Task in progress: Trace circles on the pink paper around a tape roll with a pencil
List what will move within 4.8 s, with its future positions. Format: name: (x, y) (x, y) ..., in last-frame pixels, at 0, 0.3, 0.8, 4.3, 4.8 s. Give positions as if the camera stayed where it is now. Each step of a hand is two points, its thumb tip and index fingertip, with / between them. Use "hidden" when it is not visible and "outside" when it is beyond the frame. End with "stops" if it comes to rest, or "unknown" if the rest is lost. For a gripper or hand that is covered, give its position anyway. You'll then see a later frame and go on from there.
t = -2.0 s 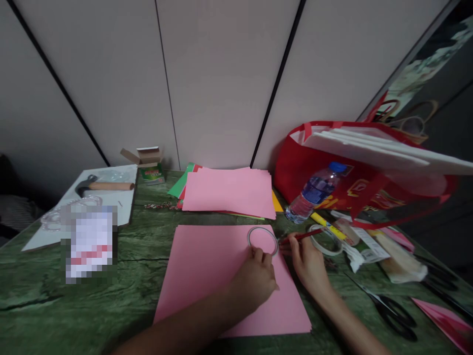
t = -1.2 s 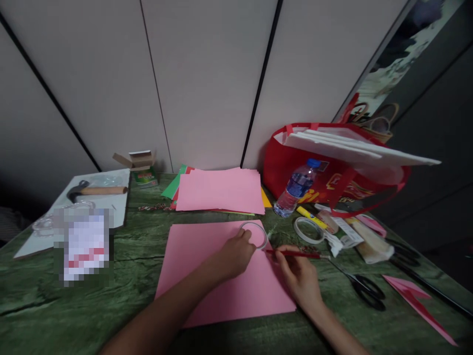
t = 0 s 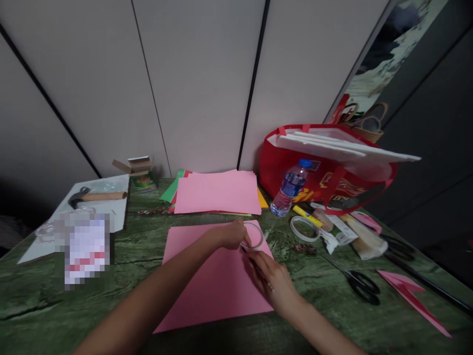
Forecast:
thin tape roll: (251, 235) (251, 235) (251, 235) (191, 288) (189, 289)
red pencil: (256, 268) (272, 265) (287, 260) (226, 287) (224, 277)
left hand: (232, 241)/(249, 248) (233, 242)/(250, 249) (235, 244)/(244, 253) (185, 325)/(179, 294) (178, 328)/(164, 280)
right hand: (252, 263)/(242, 255) (263, 263)/(255, 257) (276, 258)/(269, 252) (215, 310)/(211, 297) unknown

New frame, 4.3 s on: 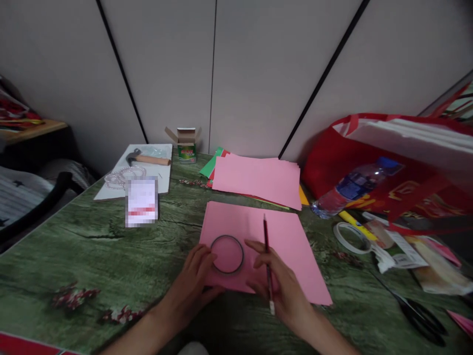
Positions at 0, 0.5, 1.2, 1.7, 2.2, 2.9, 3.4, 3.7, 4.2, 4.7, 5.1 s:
red pencil: (268, 264) (266, 255) (263, 243) (245, 218) (242, 220) (240, 221) (242, 215) (224, 209) (221, 210) (220, 212) (224, 212)
left hand: (218, 283)/(218, 256) (210, 283)/(203, 241) (215, 272)/(213, 249) (237, 272)/(238, 259) (229, 271)/(239, 260) (222, 274)/(238, 260) (221, 274)/(236, 262) (222, 275)/(235, 265) (230, 276)/(236, 264) stops

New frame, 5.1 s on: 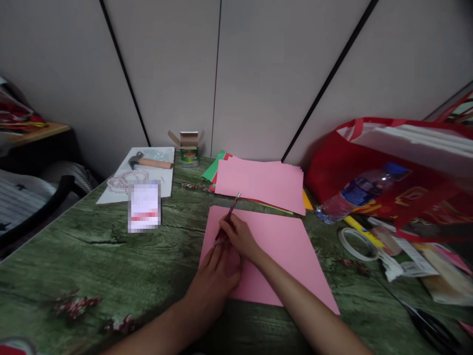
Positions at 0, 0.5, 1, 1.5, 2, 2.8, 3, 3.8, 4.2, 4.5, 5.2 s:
red pencil: (228, 217) (234, 219) (244, 220) (254, 226) (263, 237) (276, 258) (276, 266) (277, 298) (270, 321) (259, 333) (230, 346)
left hand: (235, 284)/(240, 269) (235, 283)/(241, 267) (233, 279)/(239, 267) (230, 275)/(239, 268) (224, 271)/(239, 274) (225, 269)/(238, 277) (227, 269)/(238, 276) (226, 269)/(240, 276) stops
right hand: (220, 222)/(221, 225) (225, 222)/(226, 227) (234, 223)/(235, 228) (243, 227)/(243, 232) (251, 236)/(249, 240) (262, 254)/(257, 255) (261, 261)/(257, 262) (259, 290)/(256, 294) (256, 309)/(249, 311) (246, 320)/(237, 321) (220, 321)/(210, 311)

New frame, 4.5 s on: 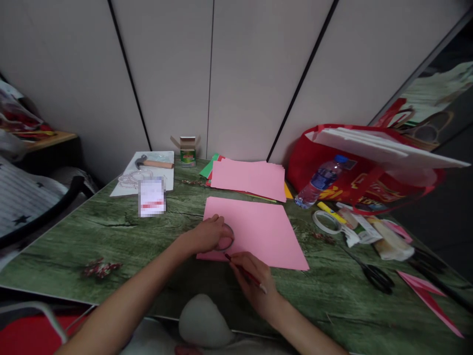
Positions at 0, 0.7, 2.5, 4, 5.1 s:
thin tape roll: (222, 237) (222, 237) hidden (219, 236) (224, 223)
red pencil: (245, 272) (224, 283) (197, 218) (235, 199) (278, 208)
left hand: (218, 237)/(231, 240) (219, 240)/(230, 241) (230, 240)/(239, 233) (219, 246)/(231, 241) (217, 230)/(221, 232)
right hand: (235, 266)/(229, 266) (217, 269)/(209, 264) (199, 227)/(191, 225) (229, 204)/(232, 203) (278, 208)/(276, 209)

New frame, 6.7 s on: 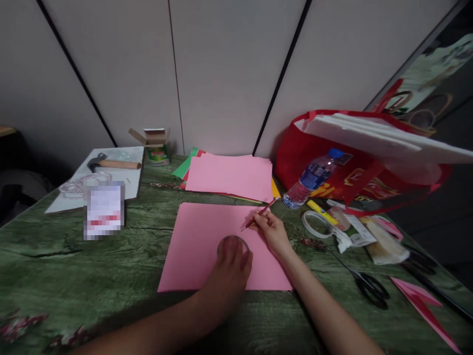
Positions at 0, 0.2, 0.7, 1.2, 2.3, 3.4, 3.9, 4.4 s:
red pencil: (259, 215) (245, 212) (228, 215) (239, 212) (274, 233) (292, 272) (281, 315) (257, 334)
left hand: (242, 272)/(249, 254) (241, 271)/(248, 253) (245, 274)/(248, 253) (243, 270)/(249, 253) (243, 270)/(250, 257) (240, 263)/(240, 265) (236, 263)/(241, 263) (235, 264)/(242, 263)
right hand: (254, 215)/(255, 217) (240, 213)/(241, 213) (223, 219)/(223, 217) (234, 216)/(233, 214) (264, 236)/(264, 234) (276, 273)/(274, 269) (269, 305)/(258, 300) (252, 325)/(235, 314)

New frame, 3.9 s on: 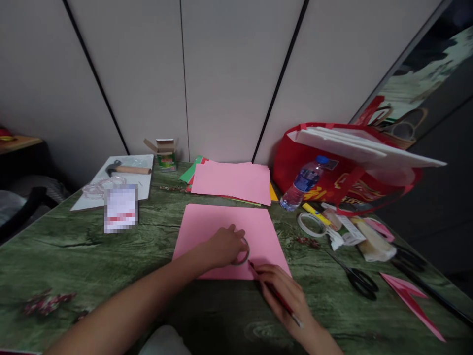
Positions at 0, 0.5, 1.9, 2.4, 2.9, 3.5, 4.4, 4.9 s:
red pencil: (275, 294) (254, 309) (238, 212) (214, 230) (212, 226) (236, 208) (283, 235) (289, 250)
left hand: (237, 254)/(241, 255) (236, 255)/(242, 254) (244, 260)/(247, 252) (241, 266)/(247, 254) (240, 268)/(249, 254) (246, 269)/(247, 253) (230, 245)/(244, 248) (231, 271)/(234, 257)
right hand: (265, 287)/(255, 282) (250, 302)/(235, 294) (234, 219)/(233, 214) (214, 237)/(208, 235) (212, 231)/(205, 229) (234, 216)/(231, 211) (283, 231)/(282, 238) (280, 241)/(275, 236)

